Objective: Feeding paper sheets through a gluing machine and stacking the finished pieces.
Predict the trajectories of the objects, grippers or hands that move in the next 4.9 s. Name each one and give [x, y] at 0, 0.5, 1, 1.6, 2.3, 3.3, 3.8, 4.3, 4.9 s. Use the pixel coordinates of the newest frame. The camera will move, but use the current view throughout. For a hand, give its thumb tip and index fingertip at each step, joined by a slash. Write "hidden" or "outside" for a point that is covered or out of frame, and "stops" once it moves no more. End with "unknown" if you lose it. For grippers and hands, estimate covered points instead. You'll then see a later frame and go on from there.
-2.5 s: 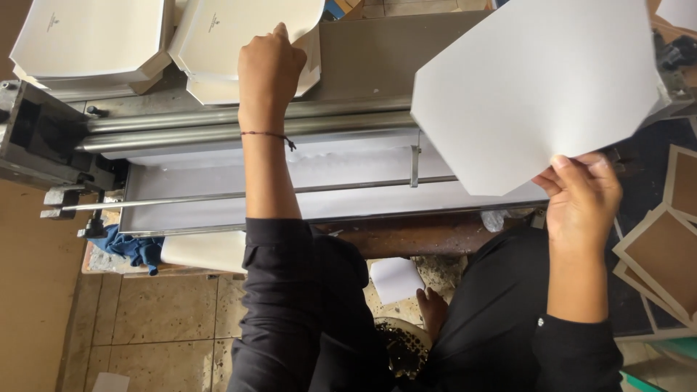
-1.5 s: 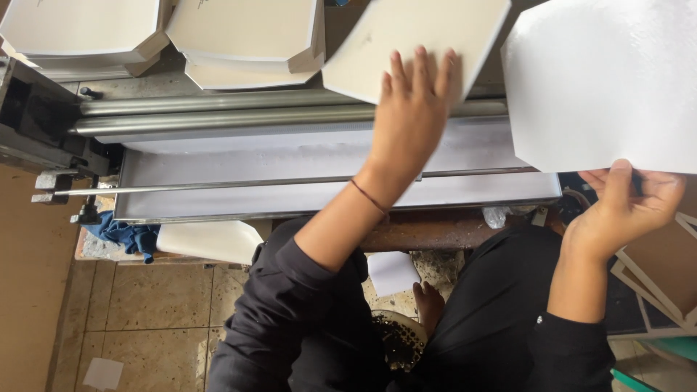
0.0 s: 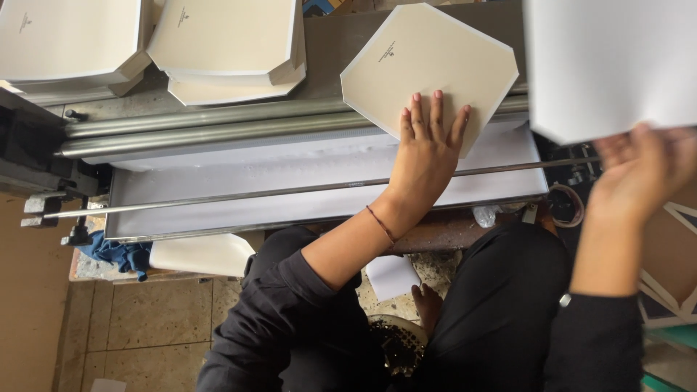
cream octagonal paper sheet with white back: [621, 49] [623, 34] [627, 13] stops
cream octagonal paper sheet with white back: [429, 76] [427, 78] [452, 82] [401, 79] [417, 75] [448, 79] [381, 50] [371, 40] [401, 89]
left hand: [450, 140]/[467, 108] [444, 146]/[465, 108] [462, 153]/[484, 120] [435, 136]/[450, 100] [451, 145]/[461, 103] [482, 170]/[479, 106] [448, 101]/[409, 73] [429, 67]/[391, 74] [326, 23]/[307, 17]

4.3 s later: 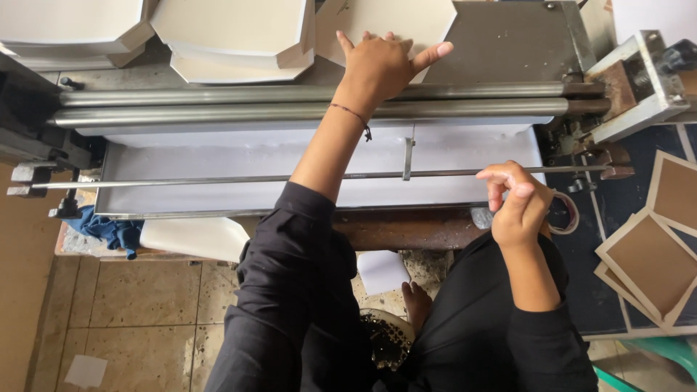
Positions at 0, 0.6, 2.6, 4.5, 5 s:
cream octagonal paper sheet with white back: [387, 24] [414, 78] [414, 78] [414, 78] hidden
cream octagonal paper sheet with white back: [231, 17] [231, 17] outside outside outside
left hand: [445, 57]/[402, 63] [342, 2]/outside [288, 13]/[283, 30] [292, 3]/outside [381, 15]/outside
right hand: [527, 188]/[479, 177] [454, 175]/[465, 151] unknown

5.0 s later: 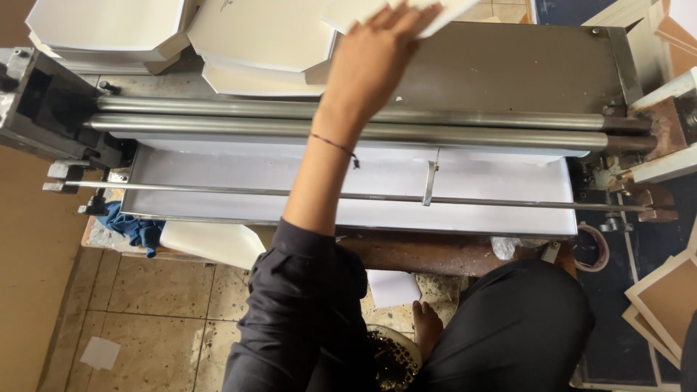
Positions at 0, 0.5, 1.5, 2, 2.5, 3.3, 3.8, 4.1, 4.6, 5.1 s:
cream octagonal paper sheet with white back: [397, 11] [423, 40] [452, 117] [455, 195] [593, 161] hidden hidden hidden hidden hidden
cream octagonal paper sheet with white back: [261, 27] [261, 27] [261, 27] [261, 27] [262, 31] [268, 28] [271, 22] [270, 23] [296, 15] [484, 81]
left hand: [417, 40]/[436, 4] [448, 86]/[438, 64] [405, 39]/[400, 21] [349, 75]/[312, 33] [331, 45]/[308, 44] [327, 48]/[321, 45] [330, 48]/[322, 46] [320, 44]/[321, 46] [332, 5]/[335, 6] [473, 118]/[524, 98]

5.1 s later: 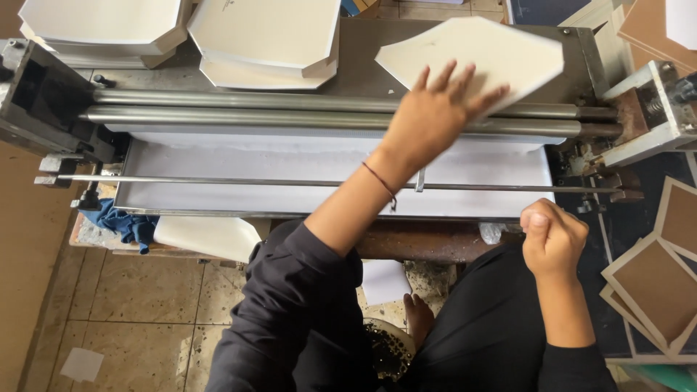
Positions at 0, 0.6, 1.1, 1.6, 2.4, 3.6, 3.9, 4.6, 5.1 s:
cream octagonal paper sheet with white back: [470, 65] [480, 79] [480, 77] [480, 79] [479, 79] [479, 80] [477, 80] [475, 77] [470, 77]
left hand: [460, 103]/[506, 84] [479, 143]/[513, 114] [480, 141]/[515, 113] [476, 142]/[514, 113] [475, 146]/[513, 114] [472, 146]/[516, 116] [471, 145]/[513, 114] [474, 145]/[513, 111] [477, 143]/[509, 108]

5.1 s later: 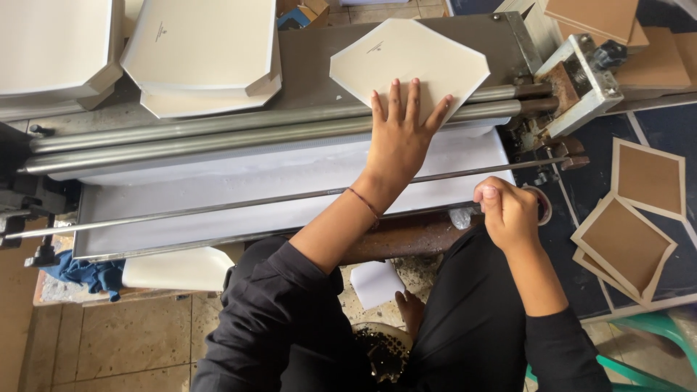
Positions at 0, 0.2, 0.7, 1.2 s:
cream octagonal paper sheet with white back: [408, 74] [406, 71] [353, 42] [380, 95]
left hand: [428, 135]/[450, 97] [421, 130]/[444, 96] [387, 69]/[368, 57] [312, 49]/[283, 14]
right hand: [492, 184]/[477, 202] [492, 184]/[478, 201] [490, 190]/[477, 206] [419, 197]/[430, 164]

